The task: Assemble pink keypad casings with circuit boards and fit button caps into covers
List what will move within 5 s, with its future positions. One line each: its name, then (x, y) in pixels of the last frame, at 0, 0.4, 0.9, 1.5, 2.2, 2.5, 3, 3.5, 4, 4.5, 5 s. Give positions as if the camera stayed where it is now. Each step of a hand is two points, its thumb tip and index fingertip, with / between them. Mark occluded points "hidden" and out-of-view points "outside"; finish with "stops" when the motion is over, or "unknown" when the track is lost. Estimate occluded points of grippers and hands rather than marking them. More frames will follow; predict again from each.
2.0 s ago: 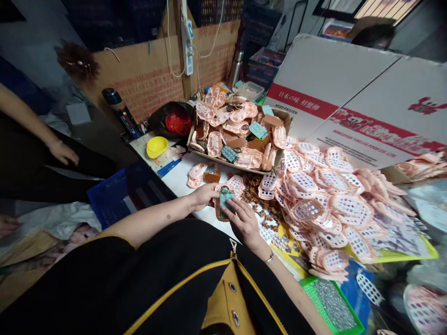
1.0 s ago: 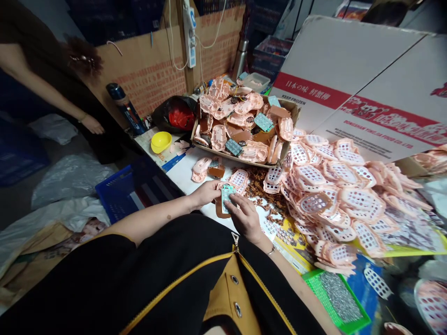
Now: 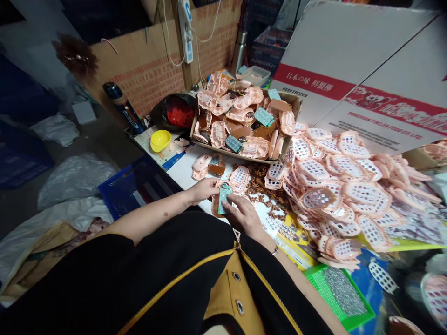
pink keypad casing with teal circuit board: (223, 199) (220, 198) (218, 198) (220, 209) (220, 213) (221, 207) (219, 201) (221, 192) (237, 196) (253, 217) (264, 250)
left hand: (223, 195)/(225, 192) (222, 195)/(225, 191) (225, 196)/(220, 195) (225, 209)/(223, 204) (226, 205)/(224, 204) (230, 213)/(230, 197) (227, 202)/(227, 194) (229, 194)/(227, 186) (245, 200)/(245, 193) (263, 226)/(265, 216) (276, 261)/(272, 246)
right hand: (228, 211)/(220, 202) (226, 211)/(215, 201) (220, 216)/(213, 205) (226, 197)/(226, 201) (215, 223)/(220, 194) (217, 220)/(223, 192) (231, 202)/(231, 184) (226, 201)/(232, 184) (239, 204)/(251, 194) (253, 225)/(266, 216) (314, 305)/(335, 302)

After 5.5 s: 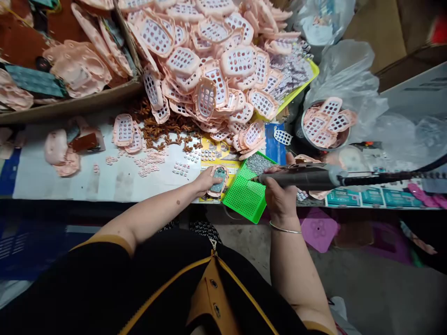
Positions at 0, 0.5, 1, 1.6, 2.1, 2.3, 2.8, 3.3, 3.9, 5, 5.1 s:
grey corded electric screwdriver: (302, 177) (300, 182) (302, 183) (299, 180) (274, 164) (265, 162) (259, 163) (259, 164) (278, 170) (282, 187) (282, 188)
right hand: (265, 176)/(276, 165) (267, 175)/(275, 172) (270, 178)/(279, 175) (268, 178)/(277, 175) (245, 169)/(256, 163) (240, 167)/(250, 162) (236, 168)/(246, 162) (235, 167)/(244, 163) (251, 168)/(263, 165) unknown

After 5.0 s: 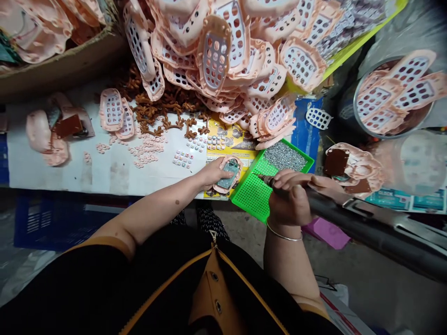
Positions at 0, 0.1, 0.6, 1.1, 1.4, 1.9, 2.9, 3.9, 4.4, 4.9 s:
pink keypad casing with teal circuit board: (227, 175) (227, 175) (228, 175) (228, 174) (224, 183) (227, 203) (218, 175) (220, 175) (219, 176) (218, 179)
grey corded electric screwdriver: (352, 227) (352, 229) (304, 234) (301, 238) (380, 258) (412, 279) (321, 243) (288, 222) (282, 217) (303, 237)
left hand: (235, 176)/(235, 164) (235, 176)/(234, 164) (234, 177)/(234, 165) (235, 176)/(234, 164) (230, 191)/(235, 180) (219, 212)/(241, 203) (225, 175)/(224, 168) (226, 176)/(224, 167) (226, 176)/(224, 168) (226, 181)/(226, 169)

